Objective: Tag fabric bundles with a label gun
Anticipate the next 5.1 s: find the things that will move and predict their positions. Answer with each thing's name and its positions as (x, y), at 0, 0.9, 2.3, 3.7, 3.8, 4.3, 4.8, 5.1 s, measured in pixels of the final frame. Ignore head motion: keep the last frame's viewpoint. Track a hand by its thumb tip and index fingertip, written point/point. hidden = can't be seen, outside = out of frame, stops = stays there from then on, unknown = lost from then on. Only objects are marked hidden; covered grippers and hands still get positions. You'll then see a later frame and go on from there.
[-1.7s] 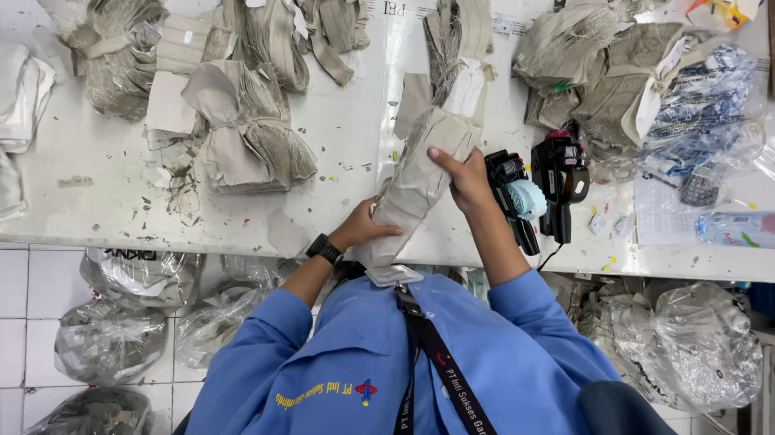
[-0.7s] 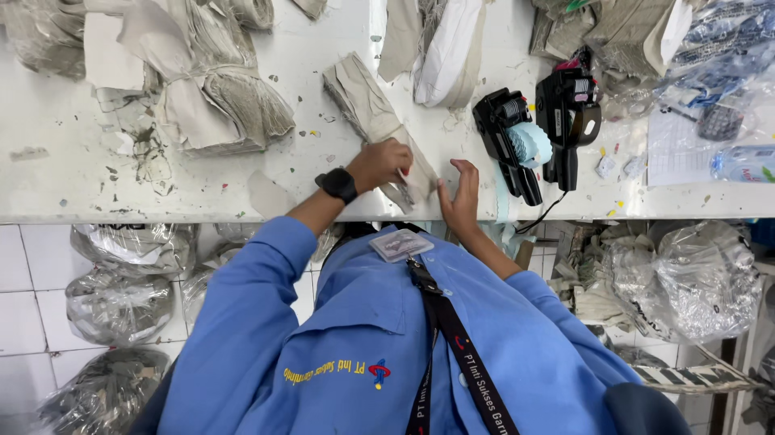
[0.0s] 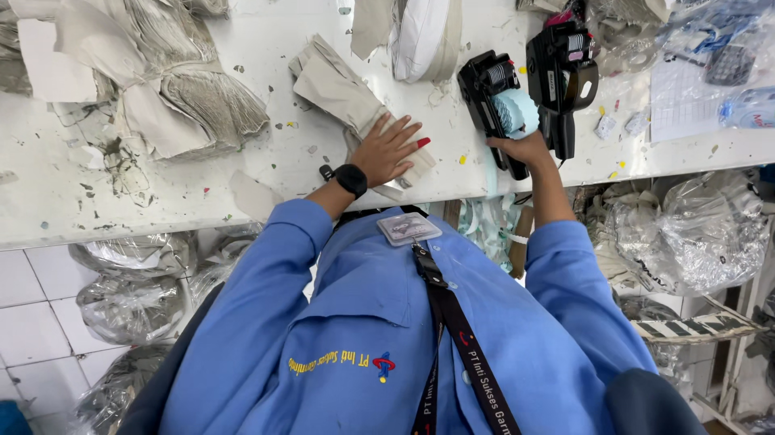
black label gun with blue label roll: (498, 106) (471, 214) (457, 210) (451, 202) (458, 207) (452, 200) (461, 206) (461, 205)
left hand: (418, 170)/(424, 148) (415, 160)/(409, 165) (411, 152)/(404, 162) (416, 154)/(413, 160) (412, 153)/(405, 162) (409, 154)/(411, 158) (405, 155)/(408, 161) (412, 153)/(414, 158)
right hand: (490, 147)/(509, 123) (469, 255)/(480, 246) (462, 244)/(470, 241) (457, 237)/(460, 228) (469, 245)/(468, 231) (455, 239)/(460, 227) (453, 233)/(467, 222) (459, 236)/(460, 219)

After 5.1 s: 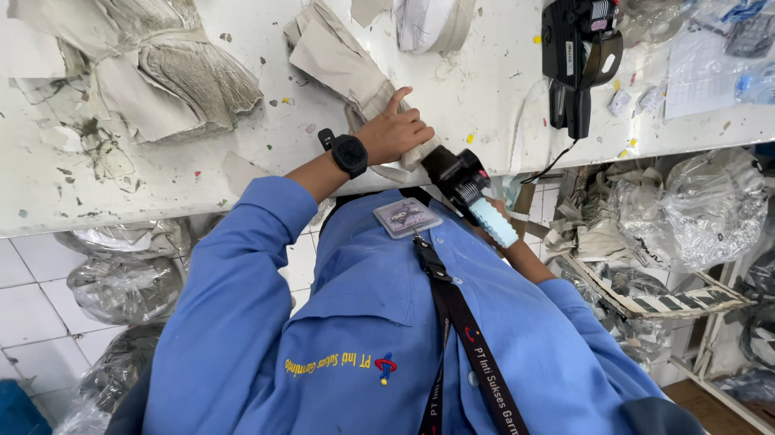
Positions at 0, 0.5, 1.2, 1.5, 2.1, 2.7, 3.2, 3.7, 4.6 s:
black label gun with blue label roll: (467, 190) (465, 194) (461, 189) (458, 187) (480, 199) (518, 76) stops
left hand: (419, 136)/(421, 142) (419, 138)/(414, 145) (423, 138)/(418, 143) (415, 135)/(422, 141) (417, 138)/(413, 144) (417, 145)/(414, 143) (427, 146)/(416, 149) (426, 149)/(419, 154) (308, 26)/(345, 5)
right hand: (464, 221)/(464, 203) (472, 219)/(476, 218) (464, 205)/(467, 191) (458, 215)/(462, 196) (474, 235)/(477, 220) (478, 170)/(486, 170) (456, 190)/(456, 189) (454, 152)/(455, 151) (513, 141)/(541, 141)

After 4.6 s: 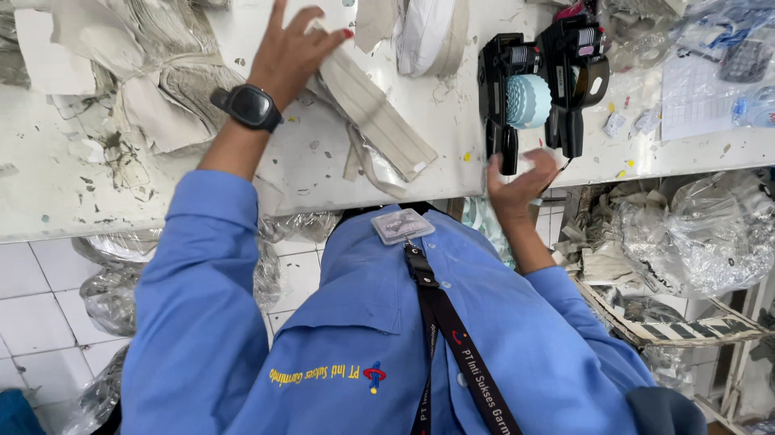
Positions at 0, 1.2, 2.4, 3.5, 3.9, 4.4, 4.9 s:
black label gun with brown cover: (573, 83) (451, 204) (454, 204) (454, 205) (446, 196) (442, 196) (463, 212)
left hand: (312, 56)/(345, 38) (410, 161)/(405, 164) (416, 156)/(408, 161) (415, 155)/(407, 160) (412, 154)/(414, 154) (415, 154)/(410, 161) (406, 157)/(405, 159)
right hand: (502, 160)/(527, 161) (464, 246)/(467, 228) (466, 245)/(475, 235) (461, 239)/(476, 238) (460, 241)/(471, 234) (448, 232)/(461, 231) (479, 259)/(489, 246)

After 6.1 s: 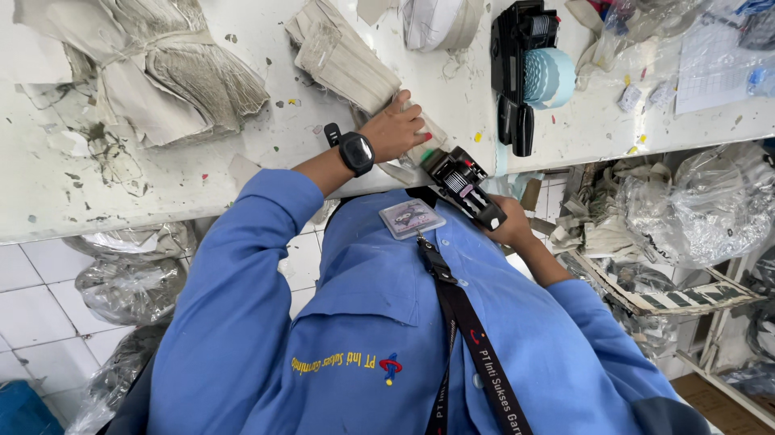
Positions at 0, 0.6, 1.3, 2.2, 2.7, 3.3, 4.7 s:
black label gun with brown cover: (465, 187) (466, 189) (465, 186) (456, 180) (466, 191) (467, 189) (487, 185)
left hand: (419, 141)/(414, 142) (421, 137)/(417, 142) (423, 134)/(419, 143) (421, 134)/(421, 143) (420, 135)/(421, 141) (423, 132)/(419, 141) (372, 111)/(364, 104)
right hand: (476, 228)/(489, 222) (480, 235)/(489, 222) (462, 224)/(472, 219) (465, 221)/(475, 214) (473, 222)/(482, 224) (471, 227)/(486, 224) (488, 230)/(502, 226)

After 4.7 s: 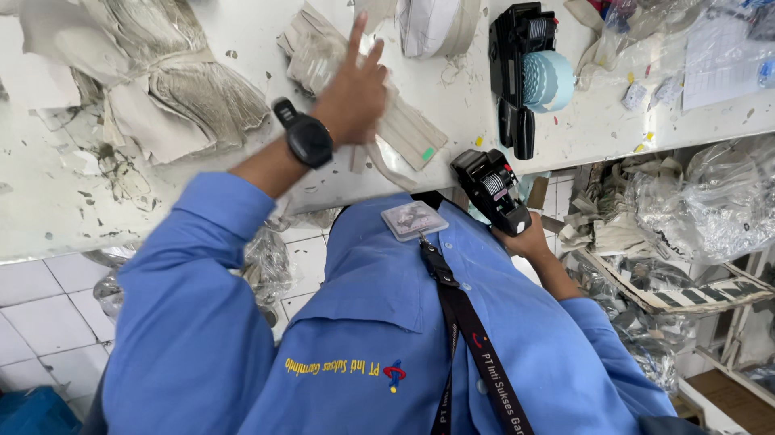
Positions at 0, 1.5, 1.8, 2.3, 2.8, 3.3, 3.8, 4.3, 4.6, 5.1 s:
black label gun with brown cover: (492, 190) (466, 185) (470, 186) (465, 185) (467, 188) (534, 203) (581, 128) (588, 129) stops
left hand: (374, 123)/(365, 116) (413, 132)/(413, 149) (426, 146)/(418, 148) (427, 142)/(422, 146) (413, 133)/(414, 152) (416, 135)/(418, 154) (355, 72)/(359, 87) (417, 153)/(432, 132) (418, 161)/(429, 134) (421, 161)/(433, 132)
right hand: (494, 235)/(508, 231) (477, 225)/(475, 208) (480, 226)/(493, 224) (474, 227)/(488, 221) (483, 228)/(488, 224) (519, 239)/(524, 229) (570, 145)/(581, 147) (442, 170)/(439, 166) (443, 157)/(440, 153) (434, 160)/(433, 150)

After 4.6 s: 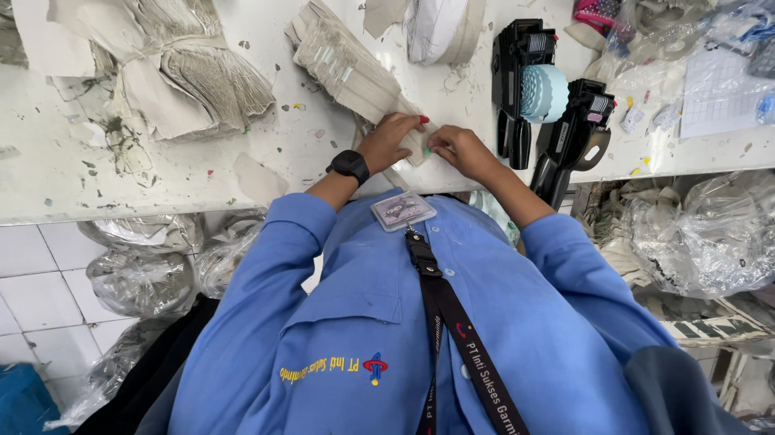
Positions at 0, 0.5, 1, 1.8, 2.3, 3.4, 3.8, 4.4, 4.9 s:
black label gun with brown cover: (573, 139) (573, 139) (575, 138) (509, 161) (482, 175) (502, 106) (527, 124) (481, 127) (416, 127)
left hand: (411, 160)/(423, 135) (413, 161)/(427, 133) (429, 173)/(444, 147) (473, 137)/(489, 118) (454, 159)/(476, 123) (430, 90)/(421, 34) (469, 123)/(445, 61) (455, 185)/(421, 94) (402, 170)/(369, 106)
right hand: (434, 157)/(431, 153) (427, 162)/(427, 152) (554, 154)/(612, 149) (593, 146)/(593, 122) (525, 216)/(543, 158) (491, 179)/(513, 153) (530, 186)/(539, 175) (503, 199)/(526, 159) (637, 213)/(752, 210)

